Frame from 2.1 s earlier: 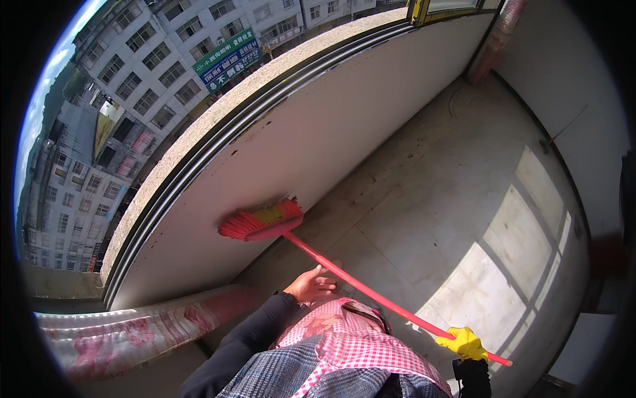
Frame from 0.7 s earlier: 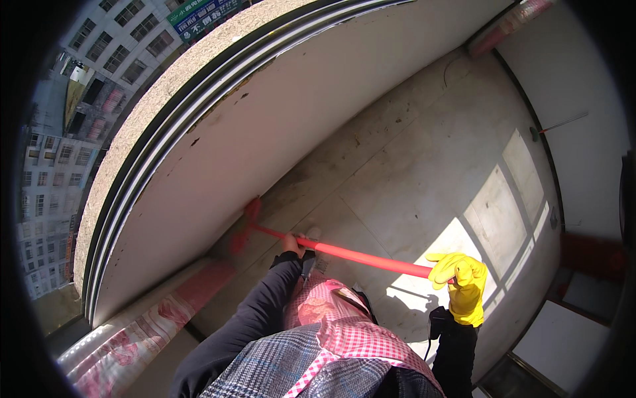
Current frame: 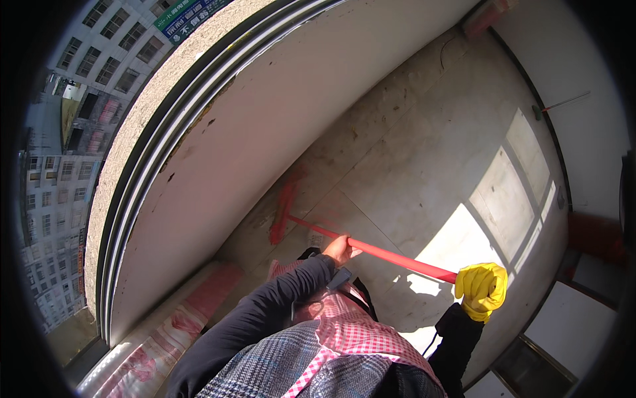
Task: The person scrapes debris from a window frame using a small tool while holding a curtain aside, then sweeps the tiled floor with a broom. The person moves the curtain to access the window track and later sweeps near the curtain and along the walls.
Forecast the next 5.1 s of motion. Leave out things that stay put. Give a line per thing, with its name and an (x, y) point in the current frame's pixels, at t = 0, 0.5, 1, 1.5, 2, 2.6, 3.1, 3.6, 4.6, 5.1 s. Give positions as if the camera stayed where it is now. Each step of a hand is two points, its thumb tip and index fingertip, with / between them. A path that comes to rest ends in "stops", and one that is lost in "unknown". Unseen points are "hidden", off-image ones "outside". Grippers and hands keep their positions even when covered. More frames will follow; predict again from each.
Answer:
red broom with a long red handle: (329, 234) (323, 221) (318, 232) (410, 220) (417, 224) (488, 280) (365, 241) (418, 156) (470, 209) (494, 277)
left hand: (349, 233)/(353, 237) (340, 223)/(340, 224) (336, 231)/(338, 233) (417, 234)/(416, 235) (414, 234)/(412, 236) (478, 294)/(475, 294) (357, 231)/(360, 233) (411, 172)/(411, 175) (458, 240)/(456, 241) (477, 296)/(473, 300)
right hand: (492, 281)/(477, 302) (413, 243)/(411, 270) (435, 244)/(427, 272) (478, 291)/(464, 307) (484, 292)/(475, 305) (508, 344)/(504, 349) (454, 229)/(448, 249) (503, 173)/(499, 192) (520, 274)/(512, 283) (518, 346)/(512, 356)

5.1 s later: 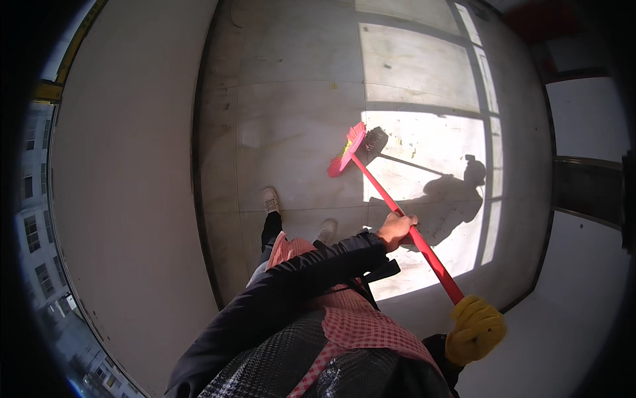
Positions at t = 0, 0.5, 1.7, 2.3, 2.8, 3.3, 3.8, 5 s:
red broom with a long red handle: (388, 199) (371, 235) (188, 154) (287, 53) (267, 110) (418, 122) (380, 118) (191, 148)
left hand: (414, 219)/(413, 225) (388, 244)/(387, 246) (225, 152)/(228, 153) (342, 83)/(345, 88) (305, 137)/(307, 141) (435, 162)/(435, 168) (390, 157)/(389, 158) (231, 148)/(234, 150)
right hand: (467, 315)/(465, 333) (431, 308)/(432, 319) (194, 89)/(205, 110) (247, 19)/(257, 30) (348, 107)/(349, 128) (492, 164)/(501, 188) (466, 158)/(456, 178) (229, 47)/(247, 61)

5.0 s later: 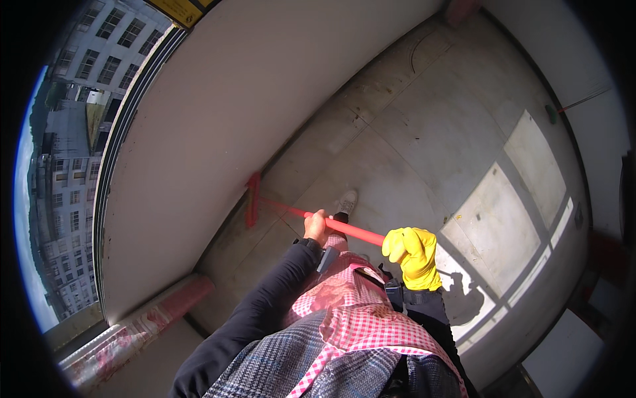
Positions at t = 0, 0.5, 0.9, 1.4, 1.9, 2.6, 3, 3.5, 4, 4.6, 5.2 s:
red broom with a long red handle: (300, 213) (328, 187) (304, 184) (339, 154) (411, 144) (411, 138) (495, 213) (403, 176) (505, 266) (399, 175) (422, 84)
left hand: (325, 212)/(326, 214) (360, 200)/(363, 206) (330, 197)/(333, 201) (376, 172)/(378, 176) (423, 169)/(423, 173) (409, 160)/(408, 162) (486, 243)/(484, 248) (389, 192)/(388, 195) (487, 285)/(483, 287) (397, 186)/(397, 190) (422, 115)/(422, 118)
right hand: (406, 229)/(403, 258) (459, 184)/(455, 217) (416, 169)/(414, 199) (488, 175)/(482, 210) (512, 231)/(498, 256) (485, 184)/(474, 202) (530, 279)/(524, 293) (464, 237)/(457, 251) (504, 320)/(506, 326) (501, 203)/(493, 225) (502, 80)/(502, 96)

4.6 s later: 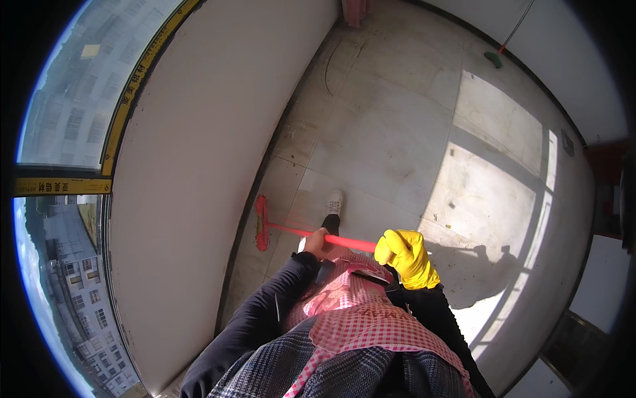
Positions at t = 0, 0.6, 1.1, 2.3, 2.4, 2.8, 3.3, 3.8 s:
red broom with a long red handle: (300, 233) (302, 130) (313, 110) (310, 128) (330, 101) (321, 123) (343, 59) (280, 181)
left hand: (326, 229)/(328, 232) (330, 149)/(332, 151) (342, 139)/(345, 145) (336, 150)/(338, 153) (354, 126)/(356, 130) (352, 144)/(354, 149) (370, 87)/(372, 91) (305, 195)/(312, 198)
right hand: (388, 233)/(387, 259) (354, 90)/(357, 110) (391, 82)/(392, 95) (406, 94)/(409, 120) (432, 87)/(430, 117) (438, 79)/(439, 113) (422, 61)/(423, 92) (327, 109)/(335, 128)

